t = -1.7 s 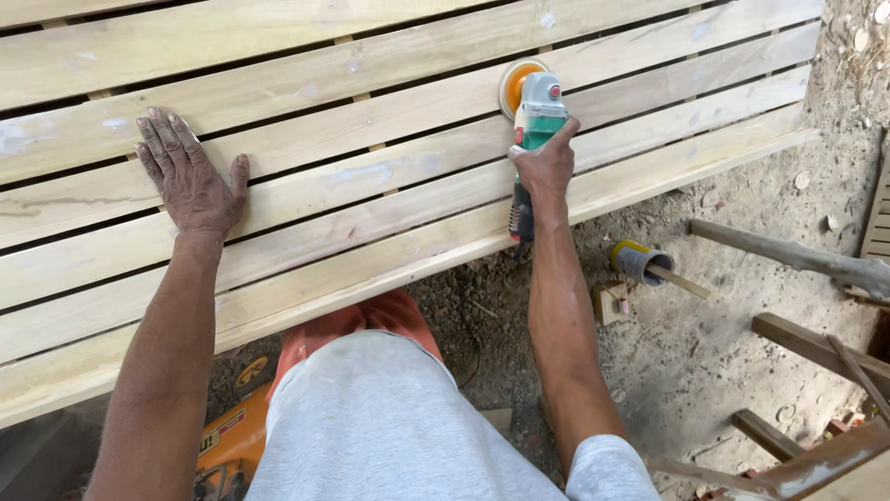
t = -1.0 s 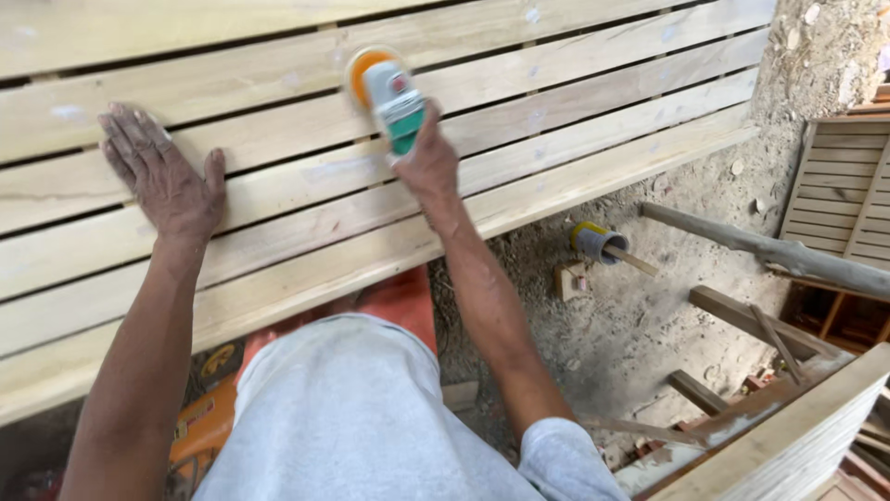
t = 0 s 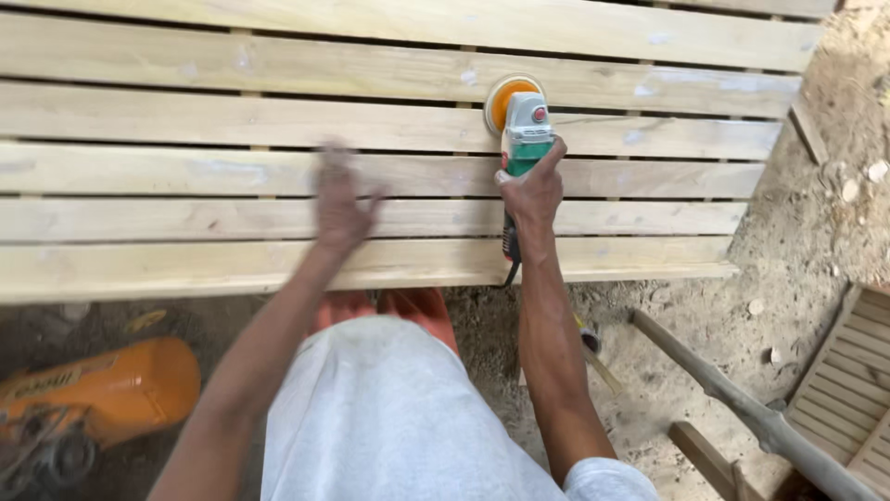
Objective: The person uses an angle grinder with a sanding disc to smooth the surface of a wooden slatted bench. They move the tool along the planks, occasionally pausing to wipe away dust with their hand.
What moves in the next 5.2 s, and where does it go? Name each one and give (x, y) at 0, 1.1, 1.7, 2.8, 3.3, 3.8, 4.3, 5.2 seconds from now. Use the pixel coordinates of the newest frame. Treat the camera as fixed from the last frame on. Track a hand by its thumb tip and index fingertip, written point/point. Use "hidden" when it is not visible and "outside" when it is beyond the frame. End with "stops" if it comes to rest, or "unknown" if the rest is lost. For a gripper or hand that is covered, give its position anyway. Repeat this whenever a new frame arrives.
green and silver angle grinder with orange sanding disc: (527, 141) (300, 137) (392, 145) (531, 172) (488, 170) (548, 188) (642, 204) (628, 217)
left hand: (386, 186)/(342, 141) (317, 164)/(328, 168) (404, 176)/(410, 173) (539, 201)/(528, 205) (495, 199)/(484, 208) (553, 215)/(547, 215) (646, 231)/(624, 232) (631, 241)/(608, 236)
right hand: (502, 154)/(554, 125) (308, 162)/(320, 113) (395, 178)/(415, 127) (515, 194)/(554, 162) (477, 189)/(517, 155) (541, 209)/(581, 177) (624, 216)/(673, 199) (616, 231)/(656, 216)

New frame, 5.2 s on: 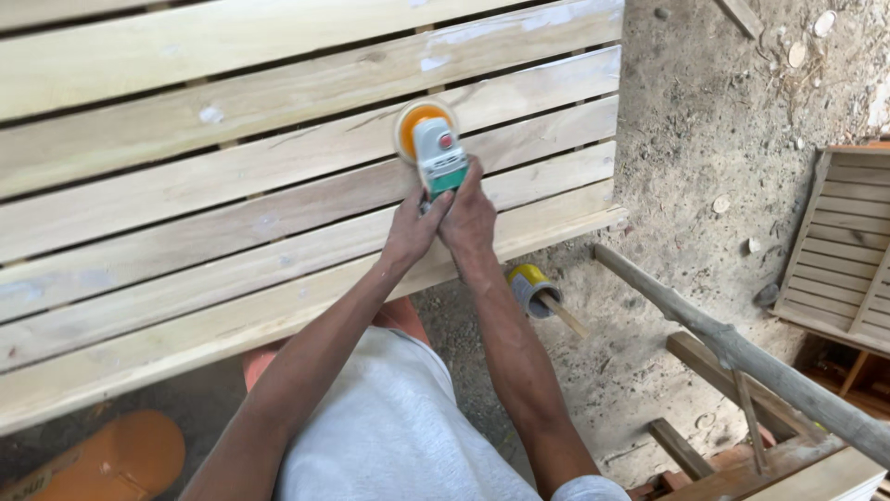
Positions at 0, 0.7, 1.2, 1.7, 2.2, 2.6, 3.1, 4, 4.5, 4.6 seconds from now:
green and silver angle grinder with orange sanding disc: (442, 166) (471, 163) (453, 150) (470, 144) (475, 153) (542, 148) (531, 141) (424, 162) (516, 138) (502, 144)
left hand: (449, 195)/(439, 191) (477, 192)/(462, 190) (340, 206)/(327, 150) (309, 213)/(300, 157) (312, 211)/(293, 148) (313, 210)/(294, 146) (314, 207)/(295, 142) (318, 204)/(297, 137) (282, 219)/(236, 157) (299, 215)/(255, 152)
right hand: (433, 188)/(472, 155) (459, 185)/(500, 157) (429, 175)/(479, 148) (445, 169)/(495, 143) (454, 179)/(504, 154) (507, 171)/(562, 156) (501, 166)/(555, 151) (403, 180)/(453, 162) (484, 160)/(536, 151) (474, 161)/(528, 152)

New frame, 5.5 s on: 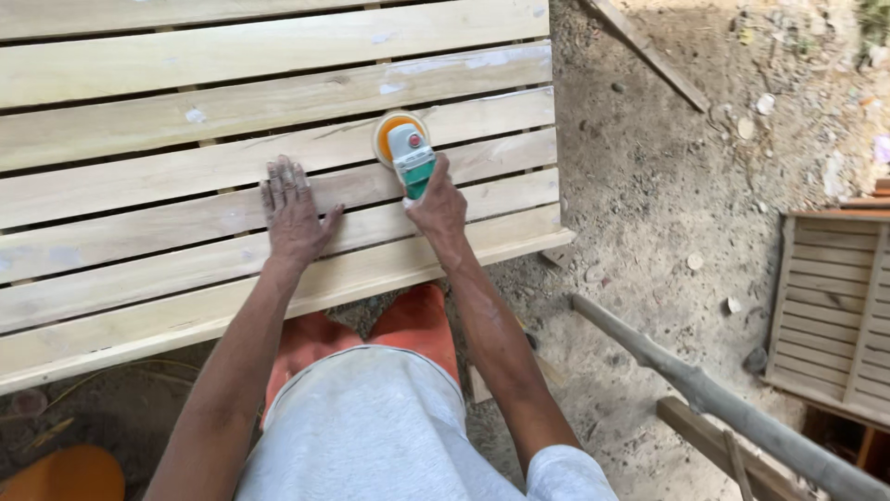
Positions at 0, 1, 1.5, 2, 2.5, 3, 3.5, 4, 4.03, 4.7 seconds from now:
green and silver angle grinder with orange sanding disc: (414, 161) (540, 135) (528, 138) (378, 196) (497, 184) (466, 198) (543, 170) (503, 190) (505, 191) (500, 199)
left hand: (342, 212)/(292, 168) (538, 159)/(529, 167) (534, 155)/(526, 167) (383, 219)/(397, 219) (504, 202)/(497, 208) (474, 210)/(470, 208) (552, 184)/(535, 203) (512, 200)/(507, 202) (514, 201)/(508, 203) (510, 209)/(506, 211)
right hand: (403, 194)/(434, 156) (529, 157)/(562, 130) (520, 159)/(548, 135) (386, 226)/(400, 172) (495, 205)/(519, 172) (470, 216)/(488, 183) (544, 183)/(566, 162) (504, 211)/(526, 176) (505, 212)/(528, 177) (500, 225)/(523, 186)

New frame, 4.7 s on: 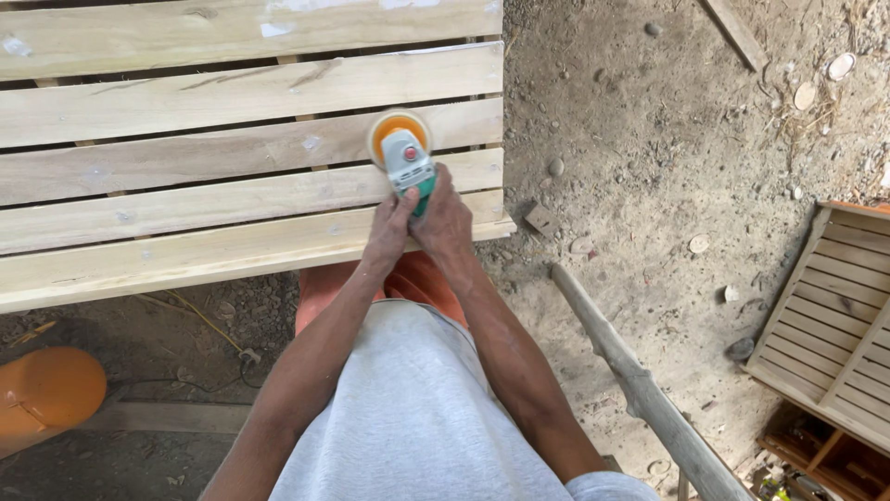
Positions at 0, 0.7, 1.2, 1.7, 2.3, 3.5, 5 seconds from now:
green and silver angle grinder with orange sanding disc: (410, 173) (448, 160) (504, 159) (513, 152) (443, 162) (360, 177) (101, 191)
left hand: (413, 189)/(422, 186) (450, 179)/(453, 184) (509, 173)/(493, 188) (522, 170)/(509, 173) (449, 181)/(449, 181) (353, 200)/(380, 192) (92, 213)/(155, 187)
right hand: (400, 204)/(440, 164) (435, 188)/(477, 157) (495, 173)/(531, 158) (511, 170)/(540, 142) (436, 184)/(468, 148) (353, 198)/(389, 164) (125, 221)/(114, 175)

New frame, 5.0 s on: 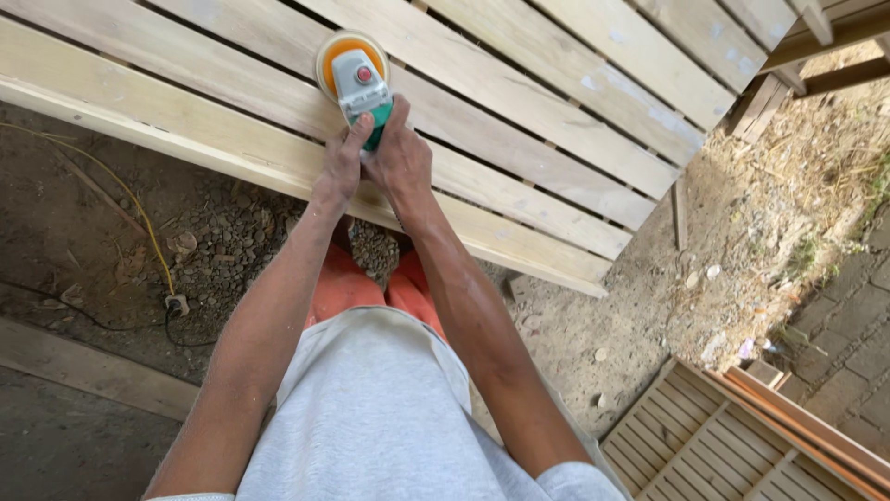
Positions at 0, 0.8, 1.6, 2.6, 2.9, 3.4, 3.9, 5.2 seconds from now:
green and silver angle grinder with orange sanding disc: (366, 100) (509, 184) (514, 169) (352, 56) (434, 109) (327, 32) (337, 39) (470, 128)
left hand: (367, 118)/(380, 120) (514, 198)/(495, 207) (518, 186)/(495, 197) (350, 73)/(358, 81) (435, 126)/(427, 141) (327, 45)/(345, 64) (338, 58)/(356, 77) (471, 146)/(463, 153)
right hand: (362, 136)/(400, 102) (495, 198)/(533, 183) (496, 184)/(535, 175) (344, 88)/(385, 63) (415, 126)/(456, 110) (324, 63)/(361, 31) (323, 62)/(365, 39) (454, 148)/(494, 132)

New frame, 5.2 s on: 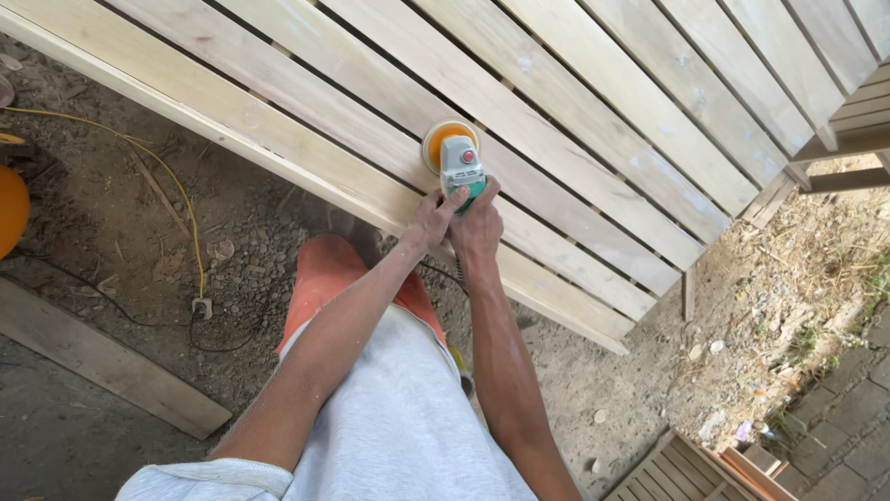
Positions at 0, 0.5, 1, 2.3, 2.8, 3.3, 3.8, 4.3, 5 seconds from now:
green and silver angle grinder with orange sanding disc: (463, 177) (466, 167) (394, 129) (316, 57) (286, 45) outside outside (289, 52) outside
left hand: (463, 193)/(457, 199) (469, 183)/(460, 193) (397, 146)/(400, 166) (318, 67)/(334, 103) (283, 57)/(300, 88) outside outside/(193, 26) (282, 61)/(288, 95) outside
right hand: (446, 194)/(486, 182) (450, 182)/(490, 171) (370, 156)/(415, 135) (293, 76)/(336, 65) (267, 67)/(310, 62) outside outside (252, 54)/(303, 63) outside

